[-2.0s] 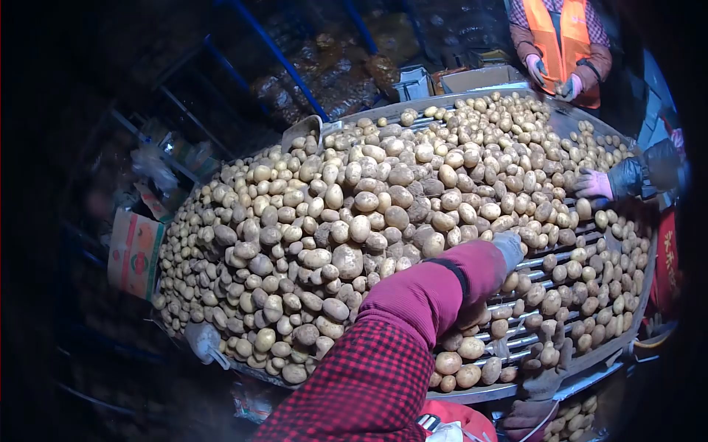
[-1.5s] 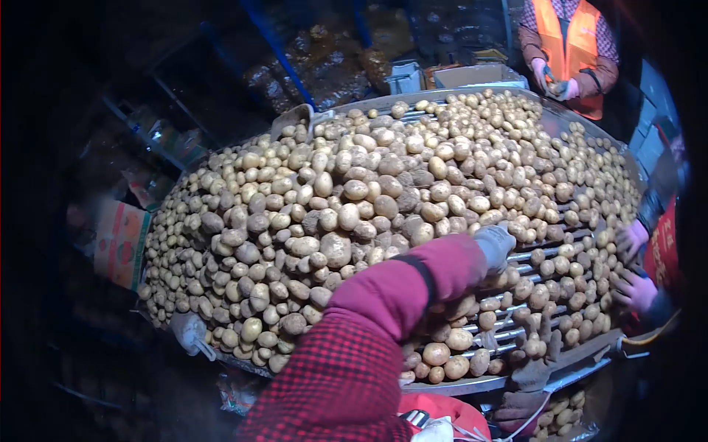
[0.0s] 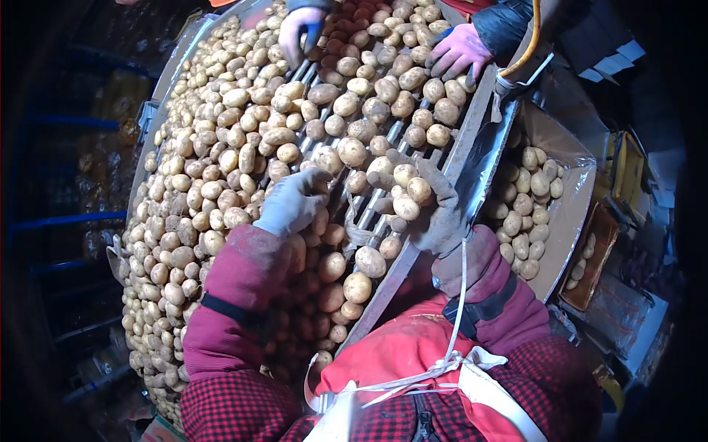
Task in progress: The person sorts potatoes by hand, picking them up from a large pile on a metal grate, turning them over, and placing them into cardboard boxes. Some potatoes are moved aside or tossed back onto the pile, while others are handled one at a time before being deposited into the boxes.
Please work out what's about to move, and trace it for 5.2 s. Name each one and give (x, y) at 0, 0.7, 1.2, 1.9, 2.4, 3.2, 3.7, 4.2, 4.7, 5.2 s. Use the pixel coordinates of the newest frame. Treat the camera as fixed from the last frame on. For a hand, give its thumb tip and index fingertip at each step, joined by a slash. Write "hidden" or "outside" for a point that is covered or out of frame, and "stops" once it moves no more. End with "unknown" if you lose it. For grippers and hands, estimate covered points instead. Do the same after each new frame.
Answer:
handful of small pale potatoes: (409, 193) (421, 195) (513, 206) hidden hidden hidden hidden hidden hidden hidden
large pale oval potato: hidden hidden hidden hidden hidden (326, 268) (363, 249) (403, 226) (405, 226) (394, 255)
round yellow potato: (357, 287) (357, 287) (357, 287) (357, 287) (357, 287) (357, 287) (357, 287) (357, 287) (340, 266) (316, 235)
left hand: (325, 199)/(330, 181) (406, 223)/(406, 164) (433, 227)/(428, 177) (441, 243)/(465, 207) (410, 271)/(428, 243) (288, 190)/(277, 161) (338, 263)/(340, 238) (335, 307)/(357, 280) (348, 292)/(373, 269) (327, 263)/(320, 205)
right hand: (427, 161)/(390, 155) (437, 162)/(390, 161) (546, 191)/(520, 170) (601, 194)/(591, 181) (546, 202)/(539, 179) (399, 188)/(383, 176) (399, 194)/(381, 179) (383, 251)/(387, 191) (417, 192)/(376, 192) (364, 238)/(355, 200)

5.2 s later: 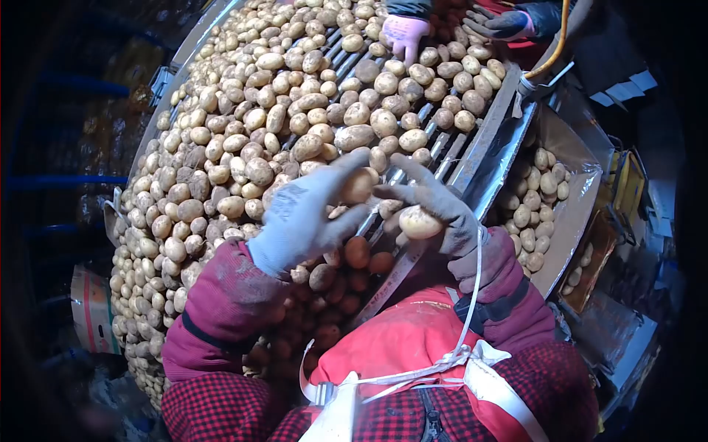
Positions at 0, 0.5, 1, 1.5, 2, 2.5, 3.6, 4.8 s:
large pale oval potato: (420, 222) (428, 218) (432, 217) (507, 236) hidden hidden hidden hidden
round yellow potato: (356, 185) (416, 183) (434, 179) (524, 205) hidden hidden hidden hidden
round tan potato: (356, 252) (375, 227) (396, 199) (487, 207) hidden hidden hidden hidden
oblong tan potato: hidden hidden hidden (395, 203) (395, 203) (483, 172) (556, 221) (599, 259)
left hand: (364, 214)/(364, 155) (360, 272)/(368, 242) (394, 227)/(391, 163) (396, 131)/(383, 103) (394, 158)/(379, 129) (485, 195)/(482, 142) (399, 97)/(393, 76) (500, 235)/(528, 211)
right hand: (406, 190)/(390, 162) (443, 170)/(400, 161) (461, 170)/(405, 165) (546, 192)/(502, 175) (583, 225)/(578, 212) (589, 232)/(582, 215) (550, 224)/(555, 201) (617, 275)/(611, 270)

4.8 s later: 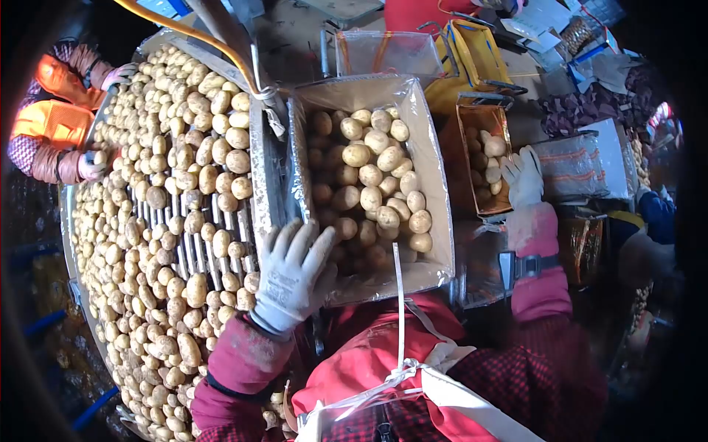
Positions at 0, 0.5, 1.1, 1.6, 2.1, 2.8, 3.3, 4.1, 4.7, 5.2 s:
smooth pale potato: hidden (370, 202) (330, 218) hidden hidden hidden hidden hidden hidden hidden
pair of potatoes, one muddy and one yellow: hidden hidden hidden hidden hidden hidden hidden (235, 367) (229, 351) (350, 262)
left hand: (332, 267)/(334, 229) (342, 301)/(342, 267) (342, 314)/(346, 288) (209, 357)/(180, 341) (244, 328)/(217, 306) (199, 360)/(170, 328) (144, 318)/(121, 306) (224, 440)/(200, 430) (213, 413)/(200, 397) (292, 292)/(287, 257)
right hand: (523, 148)/(516, 146) (380, 226)/(365, 207) (352, 208)/(334, 199) (262, 283)/(256, 272) (246, 284)/(244, 279) (243, 279)/(251, 274) (239, 310)/(238, 293) (247, 374)/(222, 362) (210, 343)/(203, 338) (341, 244)/(322, 243)

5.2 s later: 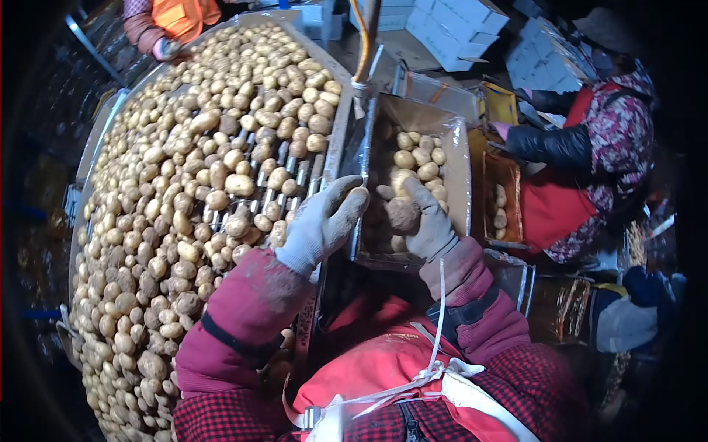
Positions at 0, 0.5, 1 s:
pair of potatoes, one muddy and one yellow: (404, 201) (437, 204) hidden
left hand: (361, 197)/(358, 181) (425, 239)/(414, 188) (288, 190)/(270, 160)
right hand: (404, 181)/(385, 182) (422, 216)/(428, 183) (391, 217)/(380, 211)

